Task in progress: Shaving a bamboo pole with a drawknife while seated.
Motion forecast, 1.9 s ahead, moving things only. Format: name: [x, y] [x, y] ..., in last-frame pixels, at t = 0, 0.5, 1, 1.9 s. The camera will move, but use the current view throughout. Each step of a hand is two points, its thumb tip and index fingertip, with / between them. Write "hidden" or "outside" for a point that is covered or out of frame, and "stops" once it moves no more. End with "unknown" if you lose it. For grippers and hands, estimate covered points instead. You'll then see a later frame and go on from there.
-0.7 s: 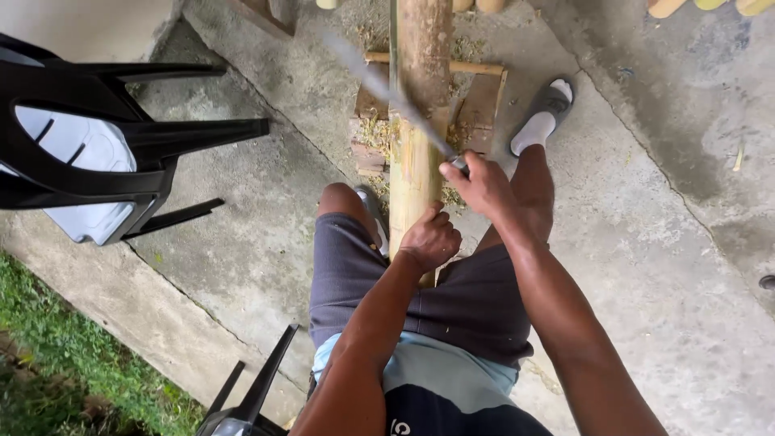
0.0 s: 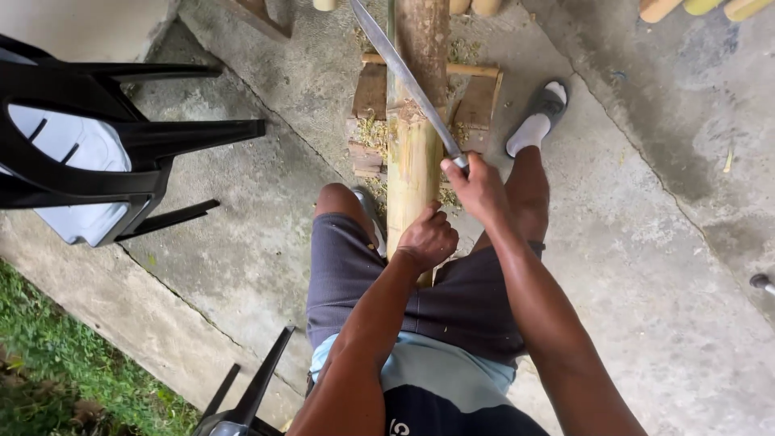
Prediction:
long steel machete: [408, 81] [524, 64] [410, 81] [504, 52]
right hand: [446, 160]/[460, 164] [482, 145]/[484, 162] [443, 172]/[461, 187] [474, 134]/[482, 148]

